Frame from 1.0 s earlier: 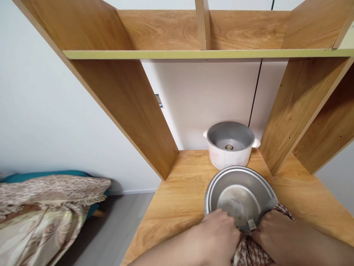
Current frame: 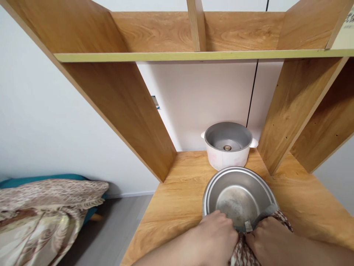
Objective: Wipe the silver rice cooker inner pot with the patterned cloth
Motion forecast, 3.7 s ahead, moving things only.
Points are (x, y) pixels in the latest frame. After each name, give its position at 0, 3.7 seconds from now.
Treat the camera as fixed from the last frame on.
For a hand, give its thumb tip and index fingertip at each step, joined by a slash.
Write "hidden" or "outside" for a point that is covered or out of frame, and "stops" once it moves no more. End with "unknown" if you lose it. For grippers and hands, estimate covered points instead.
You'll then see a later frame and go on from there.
left hand: outside/(222, 251) (228, 257)/(222, 252)

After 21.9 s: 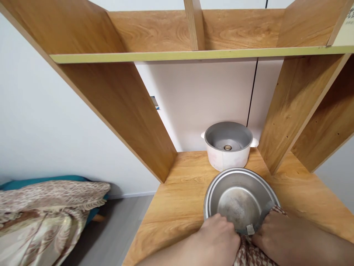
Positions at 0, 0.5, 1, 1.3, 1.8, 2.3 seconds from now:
brown and white patterned cloth: (251, 250) (250, 251) (250, 252) (255, 262) (256, 264) (260, 265)
left hand: (232, 258)/(224, 257) (231, 258)/(225, 258) (231, 261)/(223, 259) outside/(226, 254) outside/(238, 244) (250, 253)/(237, 252)

